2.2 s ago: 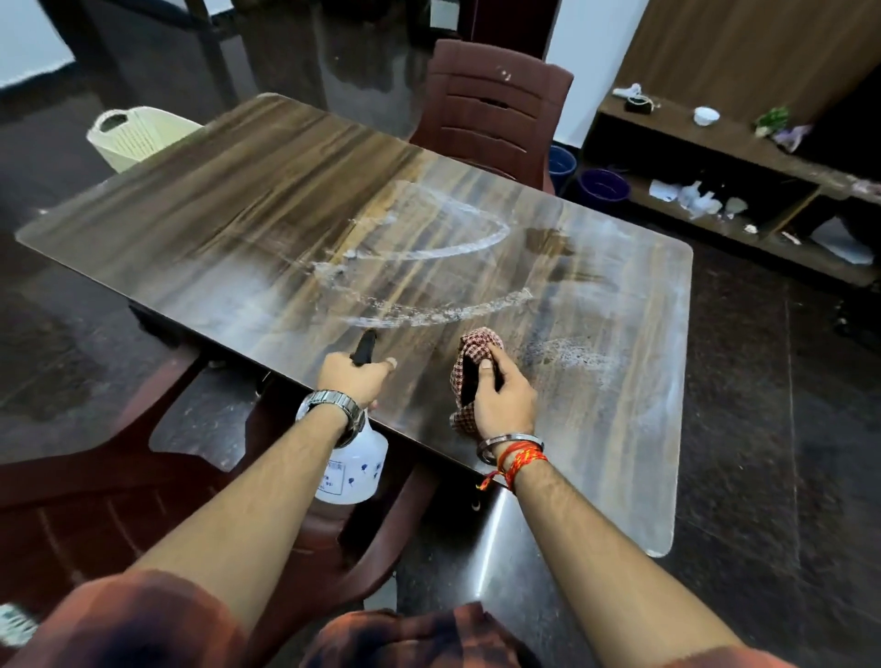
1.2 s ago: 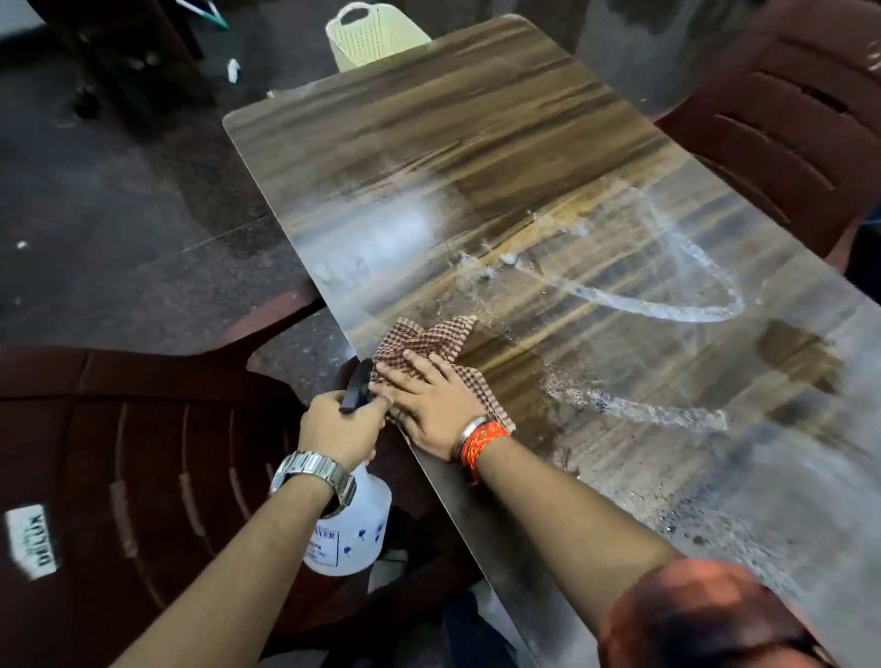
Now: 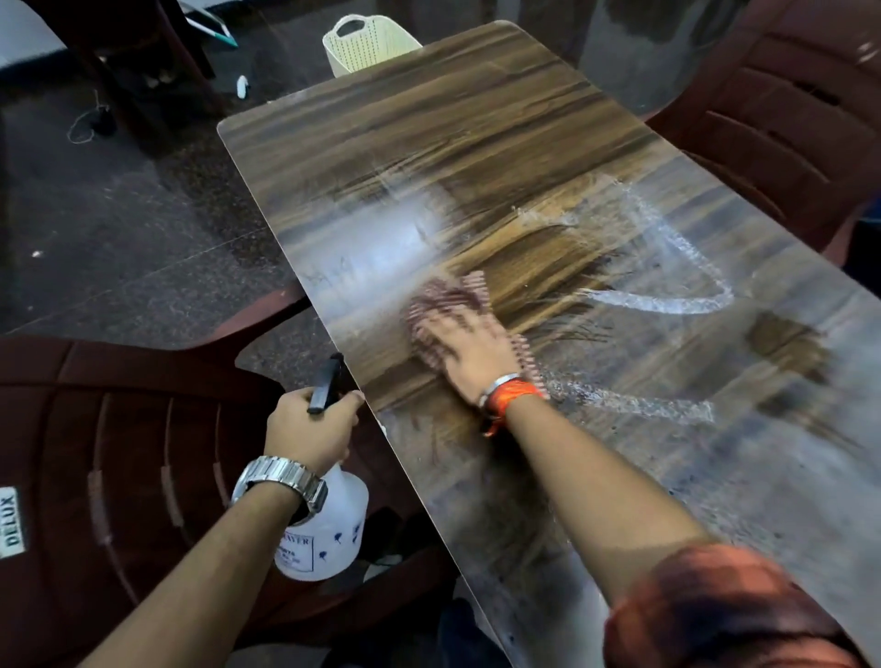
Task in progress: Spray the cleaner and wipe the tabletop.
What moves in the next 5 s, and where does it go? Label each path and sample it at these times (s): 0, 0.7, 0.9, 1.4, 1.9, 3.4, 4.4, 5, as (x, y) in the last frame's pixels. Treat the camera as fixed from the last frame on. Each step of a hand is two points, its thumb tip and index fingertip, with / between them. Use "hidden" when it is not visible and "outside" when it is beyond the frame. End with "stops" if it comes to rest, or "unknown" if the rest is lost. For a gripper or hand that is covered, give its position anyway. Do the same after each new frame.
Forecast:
white spray bottle with black nozzle: (325, 515) outside outside outside outside outside outside outside
red checkered cloth: (460, 322) (466, 454) (631, 494) (542, 599) (679, 618) (537, 618) (866, 517) (831, 486)
left hand: (357, 391)/(353, 419) (372, 513)/(364, 540) (387, 574)/(379, 603) outside outside outside outside outside
right hand: (443, 356)/(423, 321) (454, 509)/(425, 463) (582, 523)/(578, 471) outside/(489, 627) outside/(621, 632) outside (866, 601)/(799, 545) (853, 558)/(799, 522)

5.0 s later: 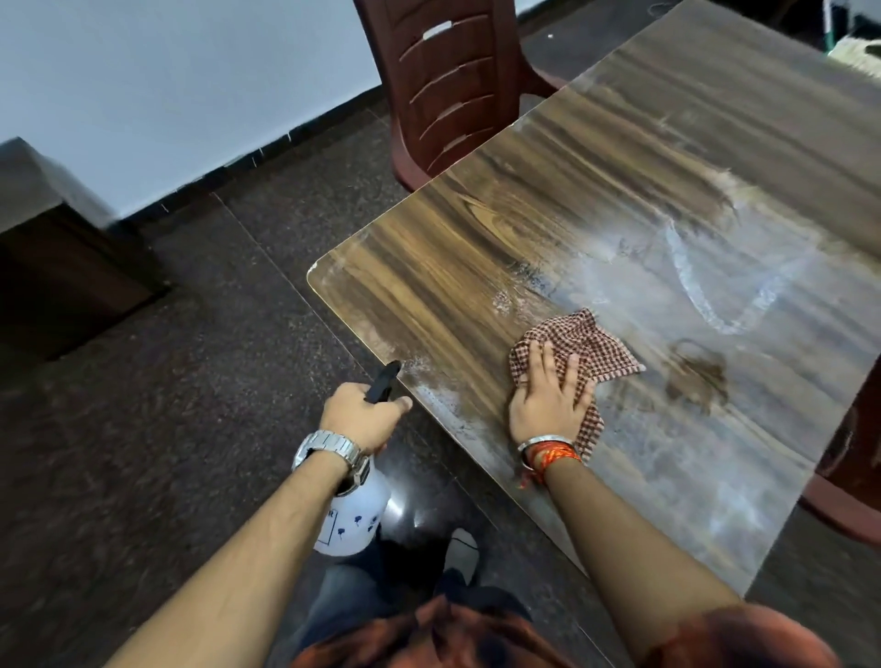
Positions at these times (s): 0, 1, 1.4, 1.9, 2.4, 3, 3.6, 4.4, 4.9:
white spray bottle with black nozzle: (352, 504) (394, 553) (525, 618) outside outside outside outside (620, 666) (732, 643)
red checkered cloth: (571, 358) (629, 299) (533, 367) (622, 399) (710, 473) (679, 455) (588, 514) (452, 360) (646, 283)
left hand: (409, 397)/(386, 417) (422, 436)/(415, 457) (519, 480)/(518, 507) (593, 547)/(587, 582) (662, 610)/(662, 647) (709, 613)/(740, 660) (629, 611)/(674, 646) (526, 544)/(530, 577) (639, 503)/(645, 532)
right hand: (522, 381)/(536, 343) (581, 312)/(590, 280) (531, 420)/(503, 390) (605, 449)/(584, 412) (693, 532)/(669, 491) (700, 523)/(656, 496) (632, 582)/(586, 577) (457, 413)/(426, 387) (649, 328)/(622, 300)

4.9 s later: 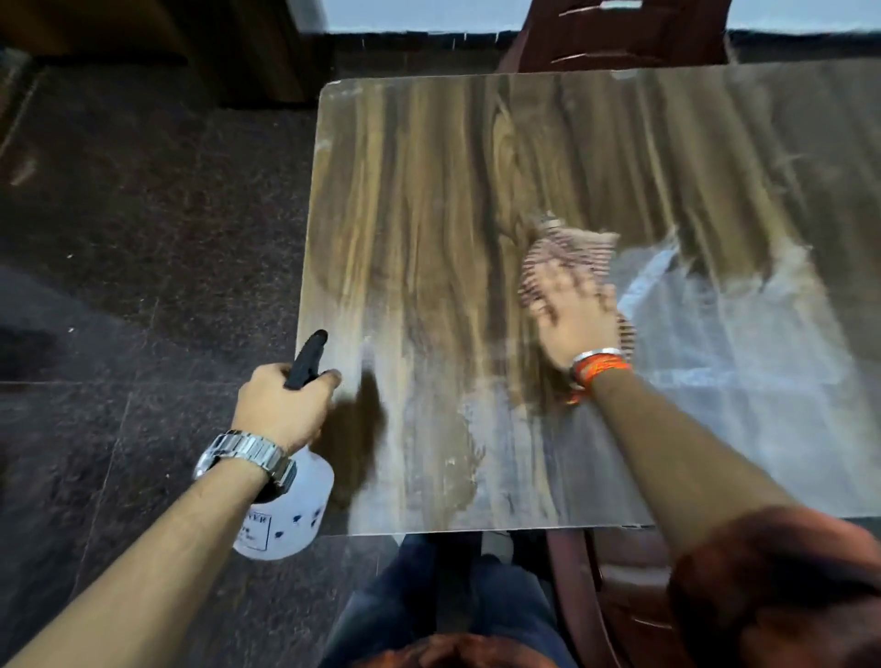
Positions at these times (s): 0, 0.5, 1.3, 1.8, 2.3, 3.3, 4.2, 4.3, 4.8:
white spray bottle with black nozzle: (288, 501) (321, 633) outside outside outside (734, 644) (778, 660) (815, 664) outside
red checkered cloth: (571, 269) (449, 388) (599, 453) (325, 461) (573, 472) outside outside outside outside
left hand: (332, 368)/(323, 397) (345, 474)/(340, 503) (348, 589)/(325, 616) (249, 594)/(238, 621) (373, 577)/(363, 599) (830, 514)/(794, 532) (847, 530)/(795, 529) (860, 528)/(821, 535) outside/(865, 560)
right hand: (539, 311)/(541, 273) (417, 462)/(402, 410) (533, 486)/(552, 435) (308, 537)/(280, 494) (539, 521)/(534, 472) outside outside outside outside

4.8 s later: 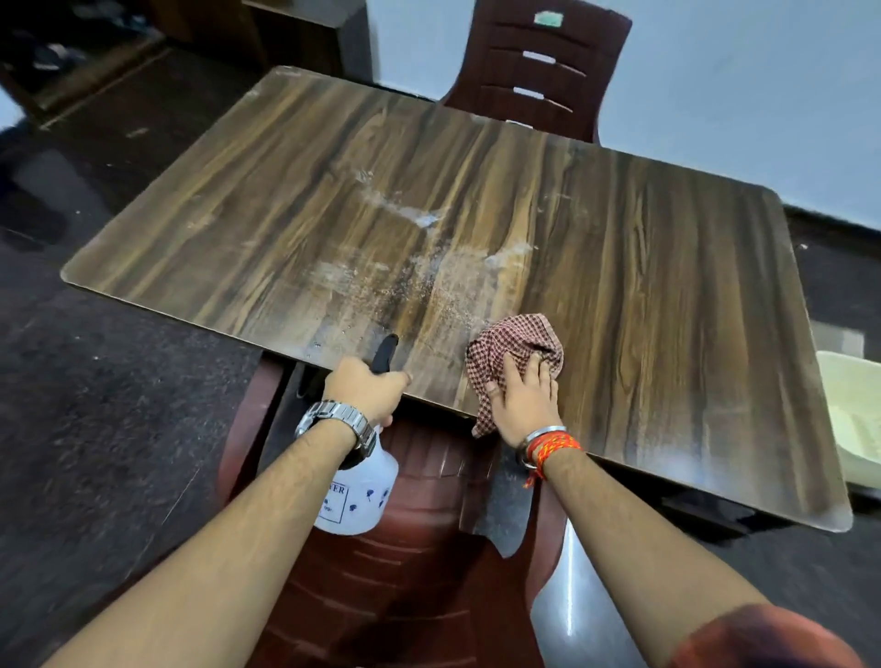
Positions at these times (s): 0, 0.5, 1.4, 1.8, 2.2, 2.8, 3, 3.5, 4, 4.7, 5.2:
white spray bottle with black nozzle: (358, 479) (415, 465) (419, 434) (437, 435) (473, 449) (474, 473) (454, 427) (417, 341) (369, 370) (358, 344) (432, 342)
red checkered cloth: (512, 357) (434, 324) (445, 211) (433, 335) (521, 233) (454, 366) (445, 333) (451, 324) (364, 299) (407, 168) (439, 269)
left hand: (404, 371)/(391, 389) (414, 356)/(410, 381) (378, 343)/(385, 365) (392, 345)/(400, 369) (434, 353)/(438, 379) (425, 359)/(433, 393) (420, 311)/(429, 353) (417, 240)/(407, 269) (350, 280)/(349, 303) (332, 254)/(329, 281) (424, 254)/(423, 280)
right hand: (493, 383)/(509, 352) (426, 371)/(405, 352) (437, 233)/(422, 218) (460, 375)/(422, 370) (512, 263)/(496, 242) (477, 406)/(439, 395) (458, 377)/(424, 358) (449, 364)/(421, 350) (368, 345)/(337, 335) (398, 196)/(382, 177) (442, 306)/(415, 288)

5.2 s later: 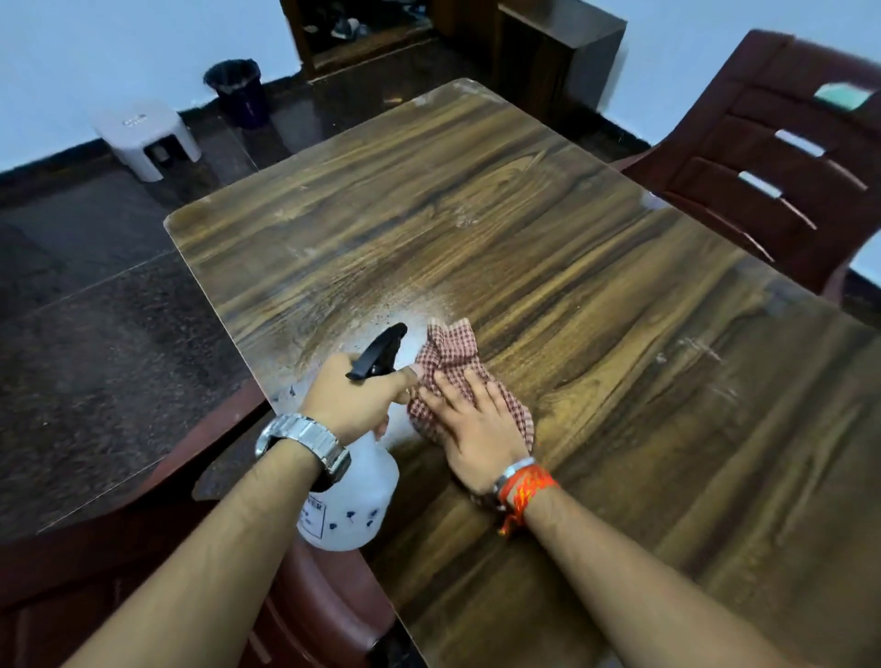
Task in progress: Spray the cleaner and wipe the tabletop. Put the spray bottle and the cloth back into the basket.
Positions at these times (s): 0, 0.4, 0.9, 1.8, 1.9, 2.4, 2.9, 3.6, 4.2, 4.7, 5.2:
white spray bottle with black nozzle: (350, 490) (293, 643) outside outside outside outside outside outside outside outside outside
red checkered cloth: (463, 377) (443, 504) (659, 625) outside outside outside outside outside outside outside outside
left hand: (417, 368)/(395, 401) (399, 486)/(373, 522) outside outside outside outside outside outside outside outside outside
right hand: (439, 425)/(422, 385) (424, 615)/(394, 557) outside/(608, 650) outside outside outside outside outside outside outside outside

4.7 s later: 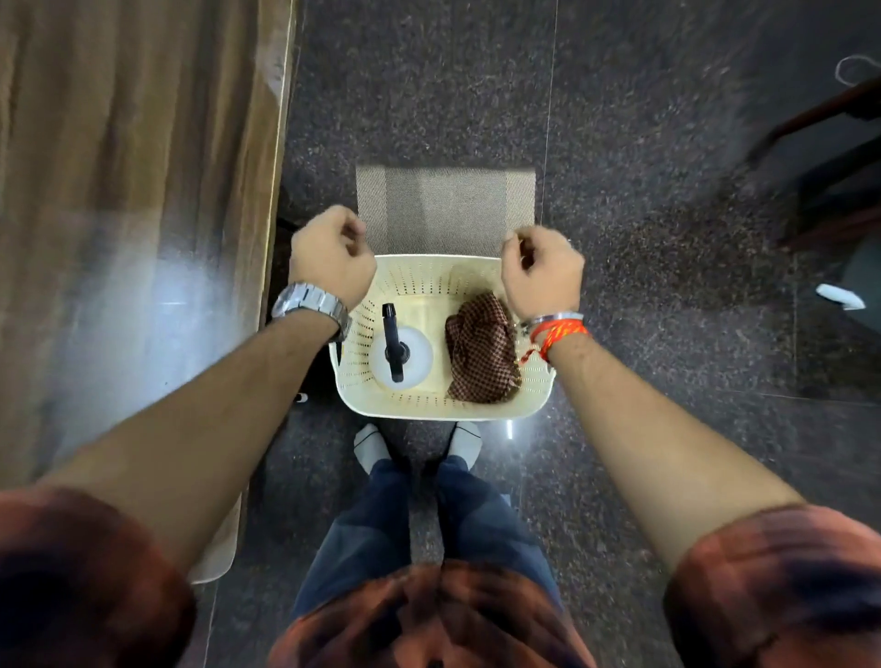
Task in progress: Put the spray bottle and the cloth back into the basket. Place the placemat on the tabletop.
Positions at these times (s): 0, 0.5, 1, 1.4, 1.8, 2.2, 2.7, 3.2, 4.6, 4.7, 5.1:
grey-brown woven placemat: (446, 212) (446, 212) (444, 215) (454, 161) (216, 111) outside outside outside outside outside outside
left hand: (351, 248)/(363, 239) (404, 221)/(385, 196) (399, 206)/(355, 184) (384, 142)/(386, 80) outside outside outside outside outside outside outside
right hand: (514, 237)/(513, 246) (490, 208)/(494, 194) (506, 195)/(522, 184) (522, 122)/(544, 95) outside outside outside outside outside outside outside

